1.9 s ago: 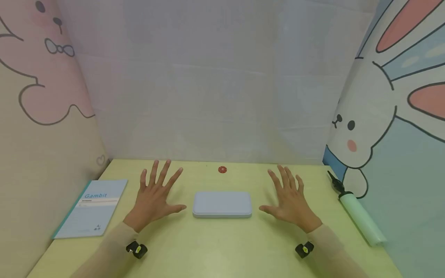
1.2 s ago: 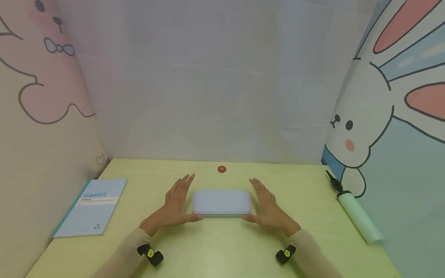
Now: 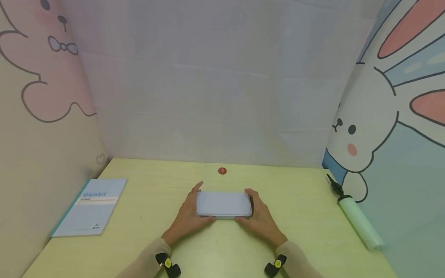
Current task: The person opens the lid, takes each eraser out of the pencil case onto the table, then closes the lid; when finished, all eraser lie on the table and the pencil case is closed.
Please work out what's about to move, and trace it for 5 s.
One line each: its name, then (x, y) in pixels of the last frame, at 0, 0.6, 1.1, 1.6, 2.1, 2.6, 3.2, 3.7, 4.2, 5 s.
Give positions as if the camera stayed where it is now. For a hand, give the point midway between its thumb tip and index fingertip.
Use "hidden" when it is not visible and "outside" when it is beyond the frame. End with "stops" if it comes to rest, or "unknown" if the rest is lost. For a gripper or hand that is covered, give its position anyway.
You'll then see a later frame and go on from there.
pale blue pencil case: (223, 205) (223, 205) (222, 205) (222, 204) (223, 201) (223, 195) stops
right hand: (239, 204) (235, 205) (235, 201) (239, 191) (245, 176) (245, 169) (243, 176) (241, 178) (241, 180) (234, 193)

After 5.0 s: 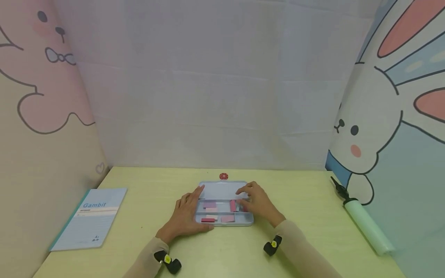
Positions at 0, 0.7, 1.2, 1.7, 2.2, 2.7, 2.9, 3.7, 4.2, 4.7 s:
pink eraser: (233, 205) (233, 205) (233, 203) (242, 193) (256, 194) stops
right hand: (237, 199) (232, 203) (231, 202) (240, 192) (254, 193) (255, 193) (255, 194) (253, 192) (243, 198) (239, 207)

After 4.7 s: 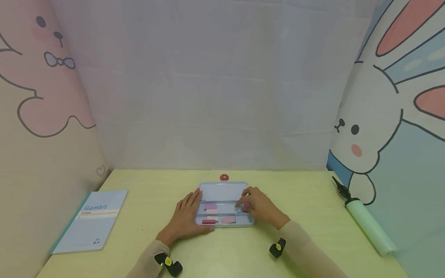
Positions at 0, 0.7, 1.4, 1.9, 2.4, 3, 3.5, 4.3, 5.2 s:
light blue eraser: (239, 207) (239, 206) (252, 196) (266, 195) (275, 198) stops
right hand: (240, 208) (239, 206) (250, 196) (265, 194) (274, 196) (274, 195) (274, 195) (268, 190) (245, 204)

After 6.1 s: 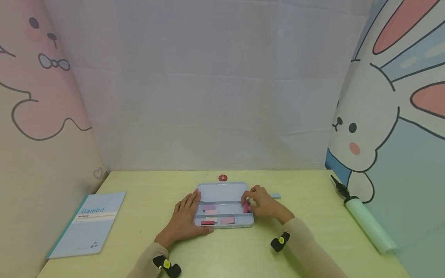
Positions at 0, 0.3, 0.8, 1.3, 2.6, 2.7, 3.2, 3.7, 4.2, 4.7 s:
dark pink eraser: (245, 207) (246, 207) (246, 205) (247, 205) (256, 193) (258, 194) (262, 201) (260, 204) stops
right hand: (245, 207) (245, 208) (243, 208) (244, 206) (252, 194) (253, 196) (262, 201) (261, 204) stops

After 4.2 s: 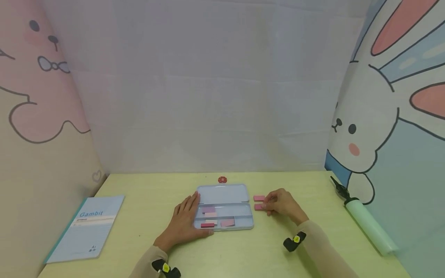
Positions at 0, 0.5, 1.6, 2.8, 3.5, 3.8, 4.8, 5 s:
pale pink eraser: (228, 223) (228, 223) (228, 223) (228, 223) (226, 224) (226, 224) (254, 204) (261, 204)
right hand: (262, 206) (263, 206) (243, 204) (226, 222) (227, 224) (226, 222) (254, 201) (259, 202)

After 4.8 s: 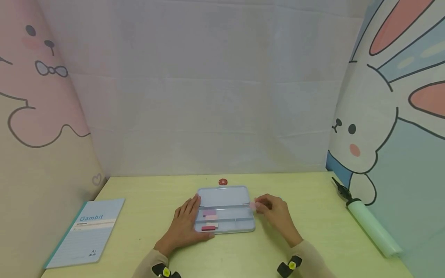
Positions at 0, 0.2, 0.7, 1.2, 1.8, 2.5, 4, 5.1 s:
pale pink eraser: (254, 206) (262, 206) (274, 207) (277, 208) stops
right hand: (254, 203) (260, 204) (276, 203) (280, 204) (282, 206) (281, 205) (220, 217) (208, 231)

